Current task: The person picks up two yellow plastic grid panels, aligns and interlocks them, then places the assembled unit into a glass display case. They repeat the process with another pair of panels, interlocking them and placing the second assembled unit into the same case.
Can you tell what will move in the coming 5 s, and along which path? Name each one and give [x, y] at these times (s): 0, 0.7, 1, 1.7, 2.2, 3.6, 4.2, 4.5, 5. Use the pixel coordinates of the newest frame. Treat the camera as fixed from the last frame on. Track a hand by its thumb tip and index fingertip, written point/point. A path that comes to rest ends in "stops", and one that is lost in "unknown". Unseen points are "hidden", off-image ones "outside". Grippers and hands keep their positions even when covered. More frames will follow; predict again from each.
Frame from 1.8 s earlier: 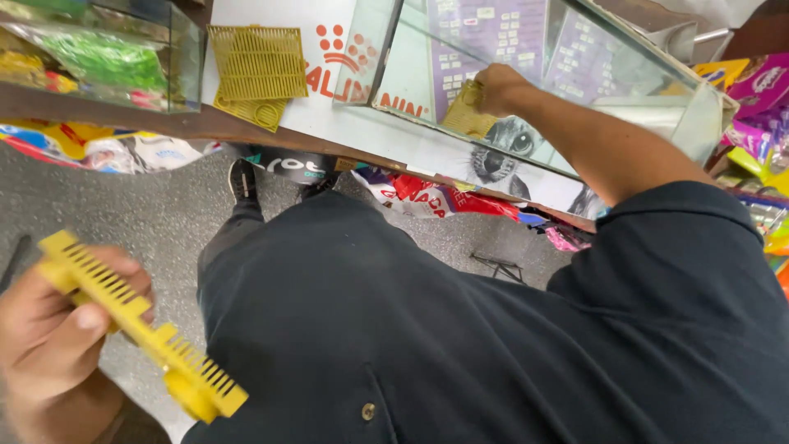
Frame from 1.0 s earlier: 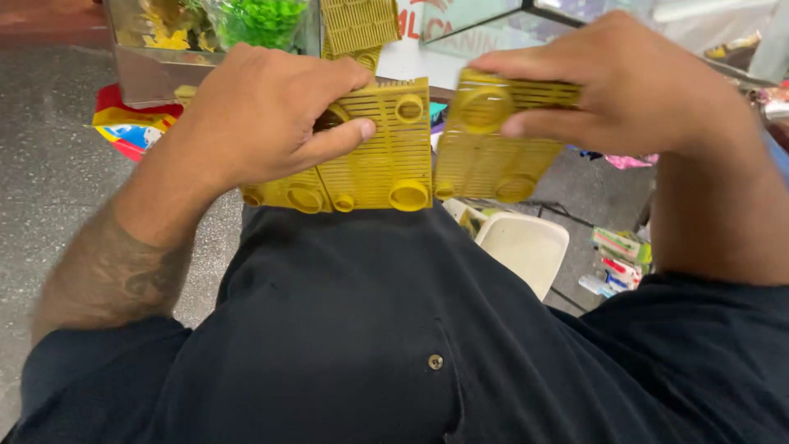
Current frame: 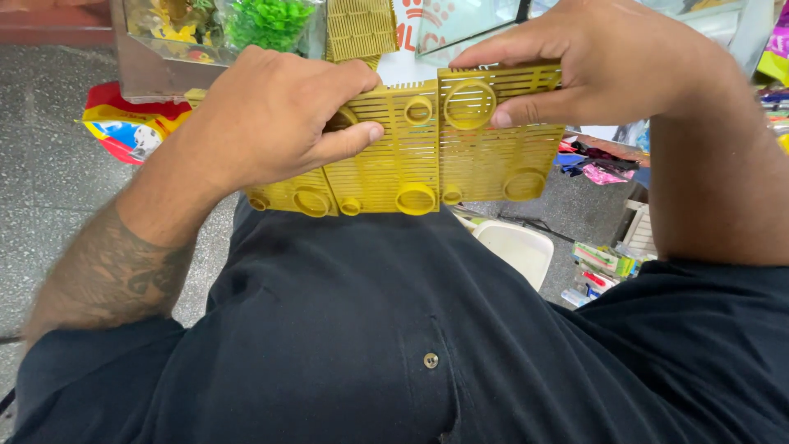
yellow double grid panel: [335, 165] [337, 170] [338, 171] [338, 166] [345, 146] [405, 128] [415, 126] stops
yellow plastic grid panel: [498, 136] [502, 146] [500, 145] [498, 144] [507, 80] [552, 49] [562, 51] [568, 52] [557, 45]
left hand: [375, 127]/[356, 91] [379, 133]/[359, 100] [377, 134]/[357, 102] [378, 125]/[357, 91] [370, 94]/[344, 75] [414, 88]/[395, 75] [420, 91]/[401, 79] [420, 92]/[397, 81] [416, 89]/[401, 73]
right hand: [500, 119]/[459, 63] [501, 129]/[459, 79] [500, 129]/[460, 77] [507, 132]/[491, 104] [516, 132]/[466, 46] [517, 133]/[541, 71] [508, 123]/[541, 71] [524, 114]/[556, 66] [529, 108]/[558, 69]

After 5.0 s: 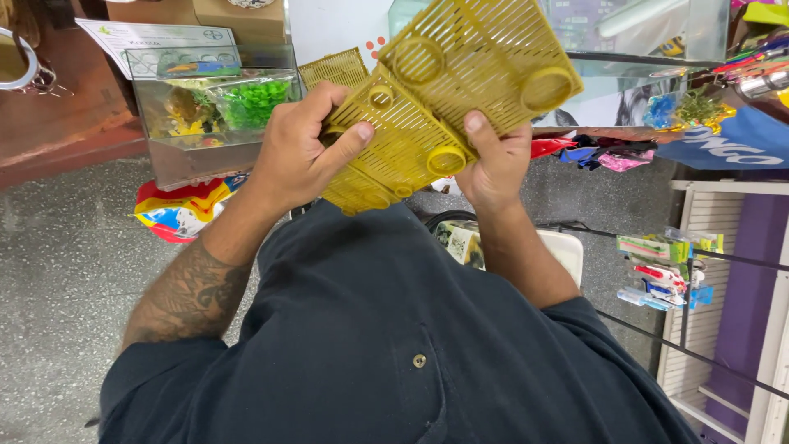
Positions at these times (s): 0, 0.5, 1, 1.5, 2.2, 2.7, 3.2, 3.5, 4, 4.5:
yellow double grid panel: [372, 154] [371, 157] [371, 160] [370, 157] [364, 150] [361, 138] [354, 146] [259, 125] [172, 240] [104, 235]
yellow plastic grid panel: [481, 59] [487, 66] [493, 72] [494, 63] [488, 74] [482, 82] [475, 134] [395, 177] [112, 324] [174, 221]
yellow plastic grid panel: [333, 68] [333, 68] [333, 68] [333, 68] [333, 68] [333, 68] [333, 68] [333, 68] [335, 86] [332, 92]
left hand: [366, 125]/[354, 115] [368, 121]/[353, 115] [370, 121]/[360, 115] [375, 118]/[360, 111] [355, 92]/[328, 92] [348, 86]/[324, 92] [294, 117]/[312, 119] [196, 129]/[208, 128] [44, 275]/[81, 224] [16, 239]/[23, 237]
right hand: [473, 117]/[490, 78] [456, 135]/[494, 78] [456, 143]/[502, 81] [453, 135]/[505, 74] [427, 152]/[460, 110] [432, 152]/[452, 125] [442, 207]/[476, 139] [431, 150]/[446, 104] [354, 108]/[339, 98] [372, 81]/[369, 79]

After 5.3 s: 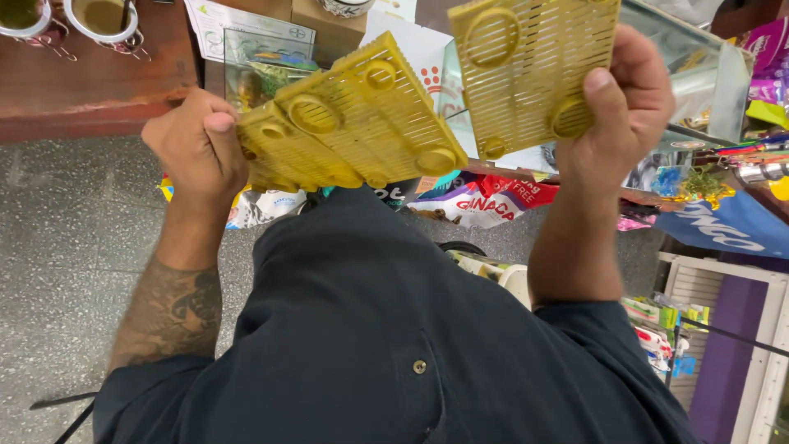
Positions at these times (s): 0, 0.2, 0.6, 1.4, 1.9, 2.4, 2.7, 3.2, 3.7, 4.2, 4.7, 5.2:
yellow double grid panel: [269, 148] [274, 154] [279, 155] [290, 165] [288, 165] [301, 163] [326, 159] [366, 167] [340, 164] [234, 168] [187, 199] [163, 215]
yellow plastic grid panel: [367, 113] [373, 124] [373, 126] [388, 137] [388, 133] [405, 127] [437, 140] [474, 165] [426, 176] [346, 169] [292, 184] [246, 191]
yellow plastic grid panel: [534, 72] [502, 84] [502, 98] [527, 125] [540, 131] [563, 127] [606, 161] [668, 209] [618, 228] [531, 183] [479, 166] [430, 147]
yellow plastic grid panel: [392, 123] [392, 123] [392, 123] [392, 123] [392, 123] [392, 123] [392, 123] [392, 123] [392, 123] [392, 123] [392, 123] [391, 103]
left hand: [219, 120]/[233, 133] [229, 125]/[239, 135] [231, 122]/[237, 136] [243, 131]/[249, 144] [247, 114]/[245, 135] [263, 108]/[253, 127] [299, 103]/[281, 117] [352, 111]/[327, 124] [290, 153]/[286, 144] [189, 201]/[188, 166] [138, 233]/[144, 209] [109, 253]/[113, 233]
right hand: [597, 74]/[603, 35] [588, 84]/[598, 37] [600, 99]/[611, 49] [625, 110]/[637, 57] [638, 134]/[644, 68] [647, 119]/[667, 59] [678, 156]/[704, 100] [691, 216]/[728, 169] [645, 261]/[669, 192] [729, 227]/[650, 126] [411, 83]/[421, 72] [397, 113]/[404, 108]

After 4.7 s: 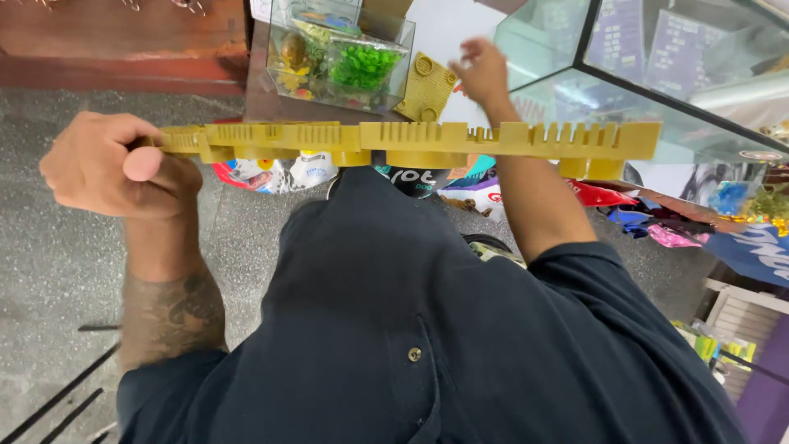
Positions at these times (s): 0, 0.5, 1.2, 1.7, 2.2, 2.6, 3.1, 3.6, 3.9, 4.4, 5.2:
yellow double grid panel: [203, 141] [180, 154] [185, 149] [210, 118] [228, 113] [231, 114] [226, 115] [226, 117] [224, 114] [235, 114] [238, 117]
yellow plastic grid panel: [308, 139] [263, 142] [270, 136] [300, 113] [312, 109] [317, 109] [317, 109] [312, 109] [310, 107] [316, 92] [316, 95]
yellow plastic grid panel: [505, 141] [456, 118] [448, 114] [430, 95] [441, 108] [452, 101] [449, 101] [443, 100] [444, 91] [443, 54] [443, 40]
yellow plastic grid panel: [425, 89] [428, 74] [433, 62] outside hidden outside outside outside outside hidden hidden
left hand: [149, 164]/[164, 147] [121, 180]/[135, 167] [122, 169]/[140, 157] [139, 131]/[151, 121] [154, 115]/[169, 116] [164, 119]/[177, 117] [162, 125]/[175, 122] [160, 128]/[174, 122] [163, 123]/[177, 120] stops
right hand: [454, 57]/[466, 46] [435, 90]/[444, 86] [434, 74]/[443, 73] [658, 26]/outside [733, 42]/outside outside outside outside/[677, 28] outside [623, 60]/outside [644, 81]/outside

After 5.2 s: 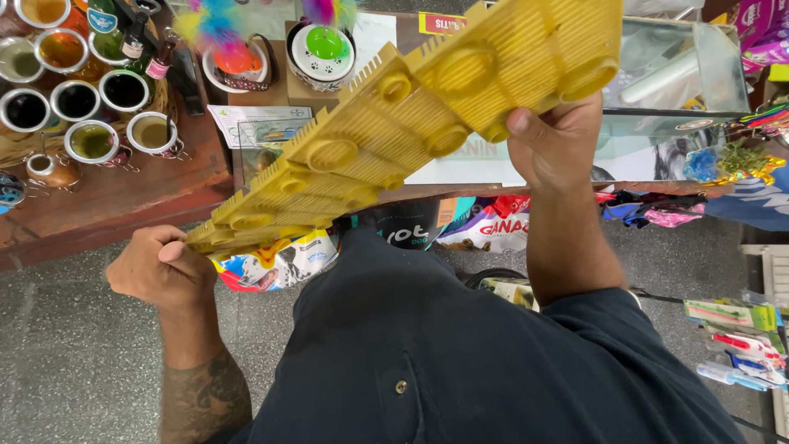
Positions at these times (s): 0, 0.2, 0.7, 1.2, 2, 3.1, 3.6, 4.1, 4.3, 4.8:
yellow double grid panel: [232, 231] [231, 233] [230, 236] [229, 234] [235, 230] [262, 229] [321, 157] [417, 11] [438, 21] [449, 47]
yellow plastic grid panel: [290, 195] [289, 200] [284, 198] [283, 200] [289, 199] [320, 181] [413, 105] [504, 38] [513, 57] [520, 68]
yellow plastic grid panel: [376, 126] [378, 131] [374, 128] [375, 140] [379, 146] [407, 119] [493, 72] [566, 55] [575, 71] [572, 78]
yellow plastic grid panel: [518, 59] [517, 51] [499, 50] [498, 53] [504, 67] [523, 70] [573, 68] [629, 68] [642, 79] [617, 79]
left hand: [170, 250]/[186, 245] [172, 255]/[185, 249] [167, 258]/[184, 250] [167, 254]/[184, 246] [170, 247]/[185, 240] [203, 206]/[208, 217] [293, 43]/[261, 81] outside outside [533, 7]/outside
right hand: [514, 114]/[532, 48] [513, 103]/[527, 45] [503, 105]/[515, 45] [504, 110]/[511, 47] [510, 127]/[539, 47] [502, 154]/[526, 89] [576, 88]/[599, 68] [626, 75]/[635, 74] [630, 92]/[637, 85] [635, 70]/[649, 79]

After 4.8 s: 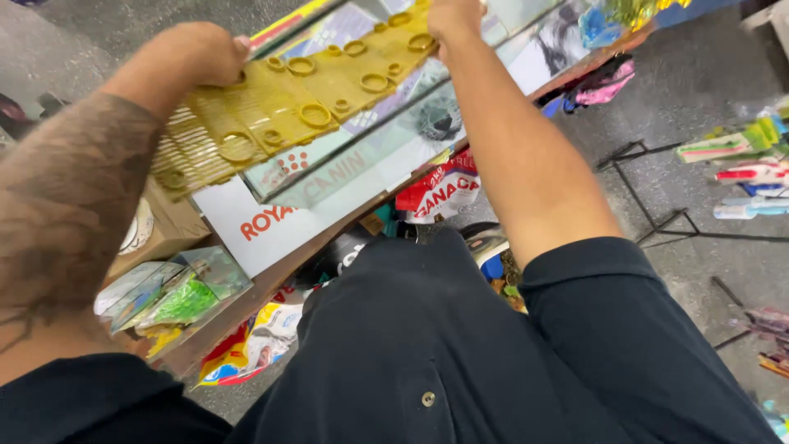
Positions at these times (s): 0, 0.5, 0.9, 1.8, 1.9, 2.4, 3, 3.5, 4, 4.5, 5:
yellow double grid panel: [210, 136] [317, 144] [328, 157] [333, 153] [329, 157] [330, 161] [334, 164] [333, 166] [333, 160] [327, 147] [327, 149]
yellow plastic grid panel: [302, 96] [372, 106] [381, 117] [388, 116] [386, 119] [384, 123] [388, 125] [386, 125] [385, 118] stops
yellow plastic grid panel: [364, 68] [410, 80] [420, 89] [423, 91] [424, 95] [422, 98] [423, 98] [422, 99] [421, 91] stops
yellow plastic grid panel: [409, 39] [442, 49] [447, 57] [457, 65] [459, 69] [457, 75] [458, 72] [458, 72] [456, 67] stops
left hand: [253, 45]/[219, 49] [316, 84]/[320, 84] [338, 86]/[326, 96] [339, 110]/[323, 122] [326, 129]/[319, 128] [317, 138]/[317, 139] [318, 133]/[321, 136] [316, 137]/[320, 138] [349, 143]/[320, 125] [371, 144]/[341, 114] [369, 154]/[341, 104]
right hand: [432, 5]/[454, 4] [469, 32]/[456, 44] [464, 42]/[467, 52] [496, 26]/[472, 16] [538, 62]/[520, 45] [563, 108]/[558, 89] [563, 117]/[561, 97] [562, 118]/[560, 98] [556, 116]/[554, 101] [551, 121]/[547, 104] [547, 124]/[546, 107]

